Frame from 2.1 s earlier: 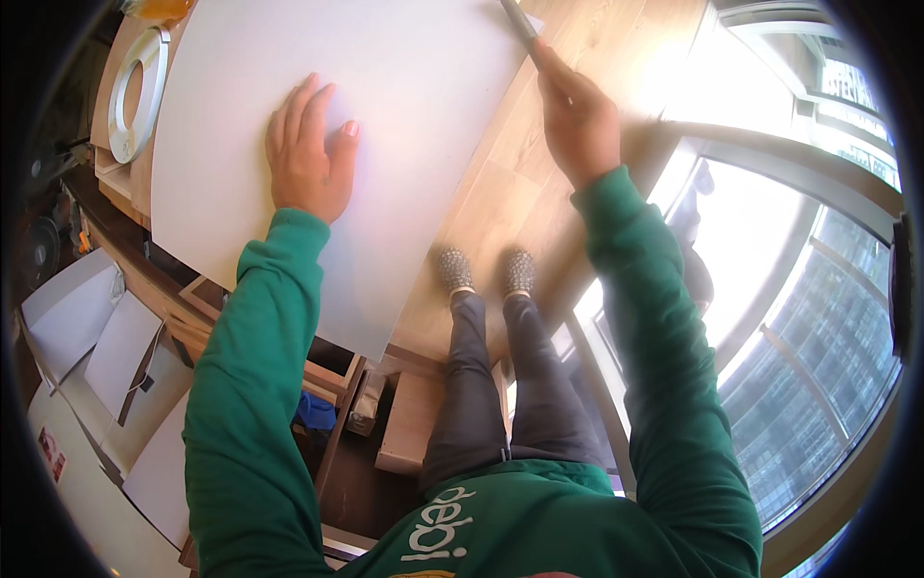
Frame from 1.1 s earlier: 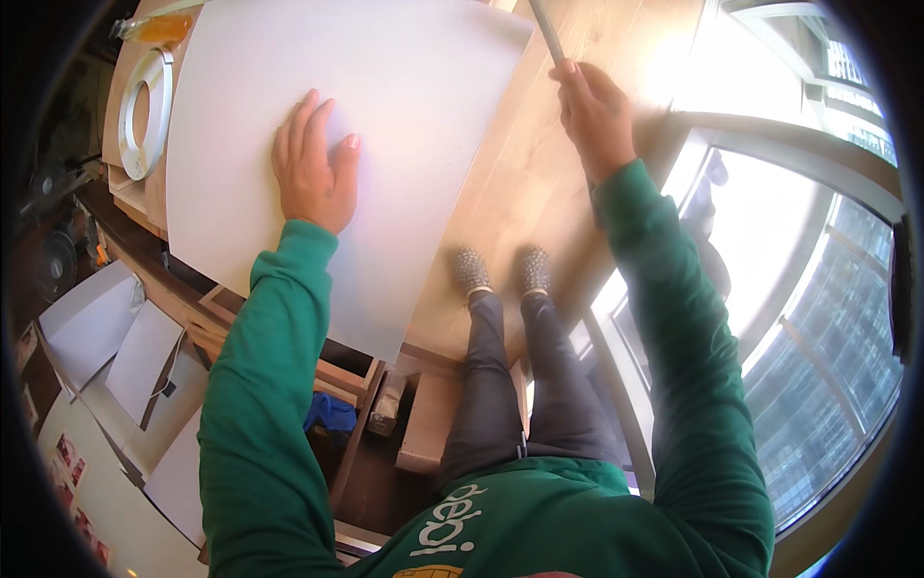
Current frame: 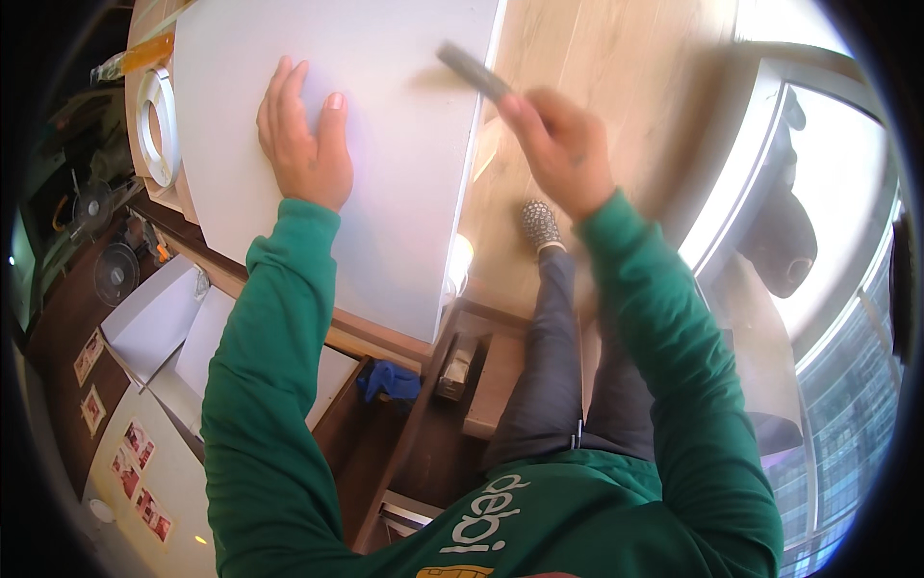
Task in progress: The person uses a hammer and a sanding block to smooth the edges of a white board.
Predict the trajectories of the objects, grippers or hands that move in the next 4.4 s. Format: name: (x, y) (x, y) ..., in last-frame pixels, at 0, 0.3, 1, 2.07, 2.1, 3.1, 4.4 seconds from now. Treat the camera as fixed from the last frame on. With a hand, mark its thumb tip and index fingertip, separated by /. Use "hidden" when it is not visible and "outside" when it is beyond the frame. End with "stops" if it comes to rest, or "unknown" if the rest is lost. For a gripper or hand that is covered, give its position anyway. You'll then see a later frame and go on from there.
flat metal file with black handle: (494, 88) (504, 133) (505, 99) (525, 30) (522, 17) outside (701, 316)
left hand: (336, 99)/(309, 66) (336, 102)/(306, 69) (334, 104)/(307, 69) (337, 110)/(307, 72) (339, 108)/(308, 72) (338, 109)/(307, 70) (542, 25)/outside
right hand: (504, 104)/(519, 129) (507, 131)/(532, 158) (513, 82)/(537, 116) (532, 16)/(554, 59) (535, 6)/(553, 49) outside/(558, 19) (707, 266)/(696, 300)

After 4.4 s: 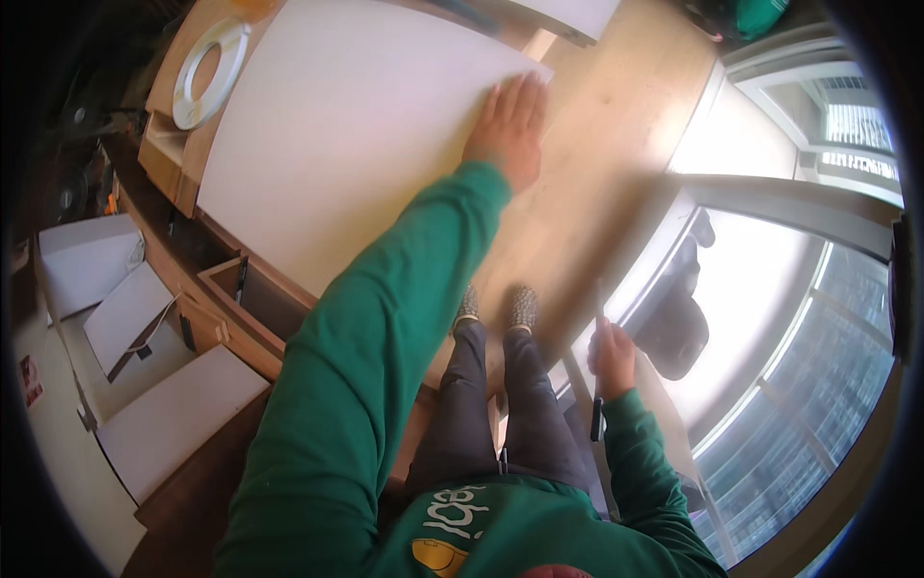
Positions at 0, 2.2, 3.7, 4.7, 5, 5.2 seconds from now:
flat metal file with black handle: (599, 354) (714, 149) outside outside outside outside
left hand: (536, 139)/(536, 87) (664, 209)/(709, 161) (498, 1)/(476, 20) (520, 25)/(491, 49) (561, 47)/(580, 90) (732, 160)/(705, 163)
right hand: (605, 318)/(596, 343) (706, 214)/(703, 222) (720, 31)/(731, 52) unknown

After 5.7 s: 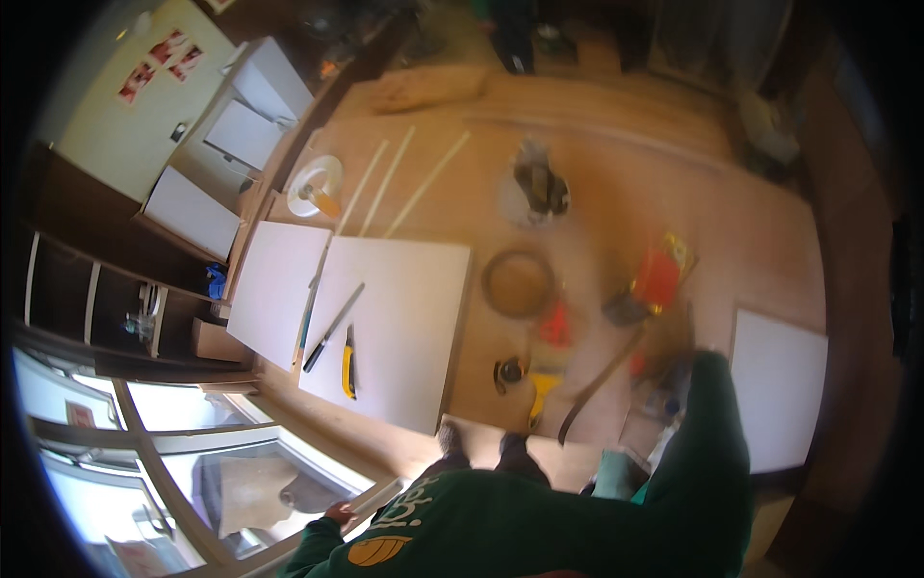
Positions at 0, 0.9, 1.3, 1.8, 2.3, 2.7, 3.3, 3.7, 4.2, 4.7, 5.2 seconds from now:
wooden sanding block with gray sandpaper: hidden (812, 345) (618, 490) (445, 510) (366, 439) (360, 468) (433, 548) (398, 560) (431, 555) (428, 548) (356, 520)
left hand: (359, 515)/(349, 503) (334, 425)/(333, 433) (346, 441)/(357, 414) (324, 420)/(328, 407) (351, 453)/(385, 418) (342, 476)/(390, 442) (345, 403)/(336, 398) (306, 383)/(303, 381) (273, 407)/(272, 406) (270, 402)/(271, 399) (291, 333)/(283, 328)
right hand: (689, 359)/(689, 358) (816, 373)/(827, 362) (614, 533)/(625, 511) (450, 538)/(471, 523) (345, 458)/(374, 449) (352, 489)/(400, 467) (429, 543)/(425, 547) (398, 557)/(394, 560) (427, 548)/(434, 549) (427, 539)/(418, 553) (352, 513)/(361, 527)

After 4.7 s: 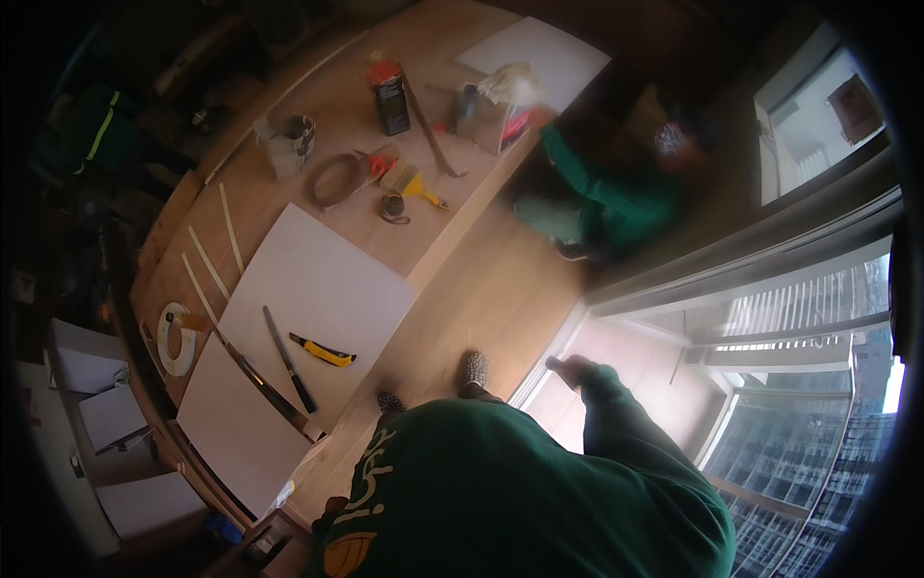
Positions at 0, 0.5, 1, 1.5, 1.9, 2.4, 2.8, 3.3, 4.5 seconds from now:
wooden sanding block with gray sandpaper: (560, 367) (504, 431) (490, 470) (440, 507) (432, 528) (387, 555) (394, 548) (428, 556) (309, 525)
left hand: (352, 506)/(349, 504) (275, 416)/(270, 427) (298, 455)/(287, 432) (248, 485)/(233, 467) (261, 493)/(247, 474) (242, 498)/(237, 485) (247, 512)/(249, 516) (269, 523)/(248, 505) (259, 454)/(253, 436)
right hand: (548, 363)/(566, 381) (492, 428)/(518, 432) (475, 466)/(497, 470) (420, 501)/(448, 502) (417, 527)/(443, 533) (374, 551)/(400, 561) (376, 551)/(403, 544) (405, 548)/(431, 544) (321, 526)/(312, 512)

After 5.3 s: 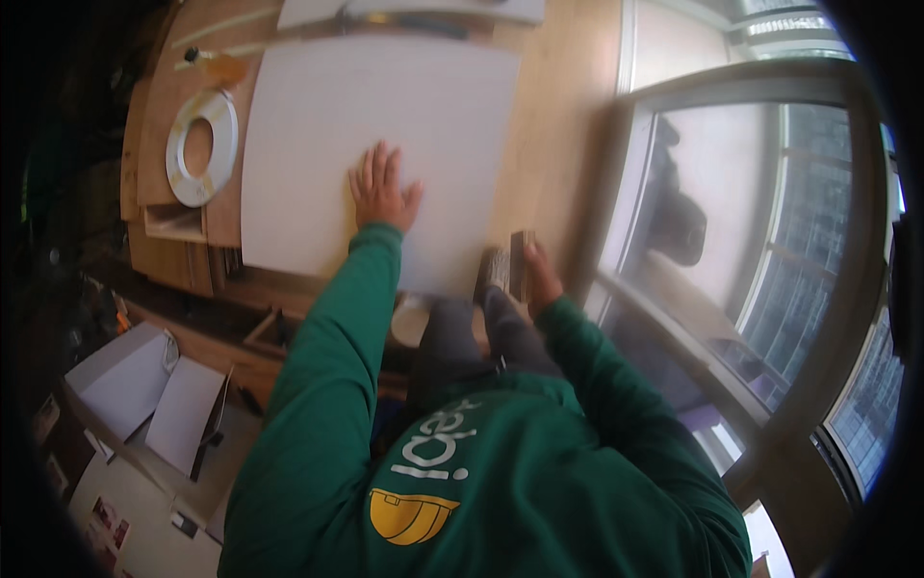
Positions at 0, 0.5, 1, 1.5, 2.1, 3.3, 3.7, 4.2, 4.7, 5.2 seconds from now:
wooden sanding block with gray sandpaper: (523, 264) (489, 311) (494, 277) (503, 272) (493, 286) (523, 123) (565, 157) (577, 319) (571, 312) (571, 309)
right hand: (531, 245)/(524, 236) (479, 313)/(505, 286) (477, 284)/(509, 257) (477, 286)/(527, 251) (468, 301)/(516, 263) (507, 104)/(551, 95) (568, 138)/(565, 142) (579, 307)/(589, 309) (568, 305)/(584, 300) (570, 301)/(583, 299)

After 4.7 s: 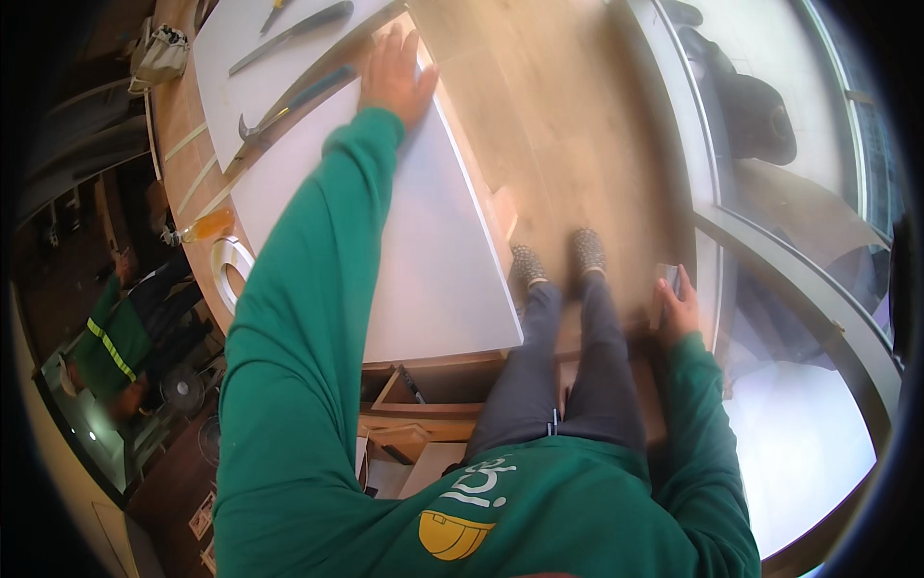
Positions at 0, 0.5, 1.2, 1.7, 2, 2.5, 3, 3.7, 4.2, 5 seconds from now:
wooden sanding block with gray sandpaper: (666, 290) (665, 286) (673, 298) (634, 271) (582, 235) (557, 311) (528, 297) (496, 195) (458, 97) (493, 246)
left hand: (433, 68)/(413, 35) (520, 328)/(531, 295) (448, 92)/(441, 77) (522, 356)/(543, 326) (508, 361)/(530, 334) (468, 213)/(485, 177) (416, 147)/(393, 111) (384, 140)/(371, 118) (385, 138)/(373, 115) (387, 145)/(381, 120)
right hand: (657, 285)/(678, 267) (659, 279)/(678, 265) (664, 294)/(683, 275) (663, 252)/(630, 245) (613, 211)/(565, 196) (542, 343)/(566, 279) (517, 329)/(526, 266) (478, 233)/(485, 163) (434, 123)/(448, 55) (477, 287)/(491, 208)

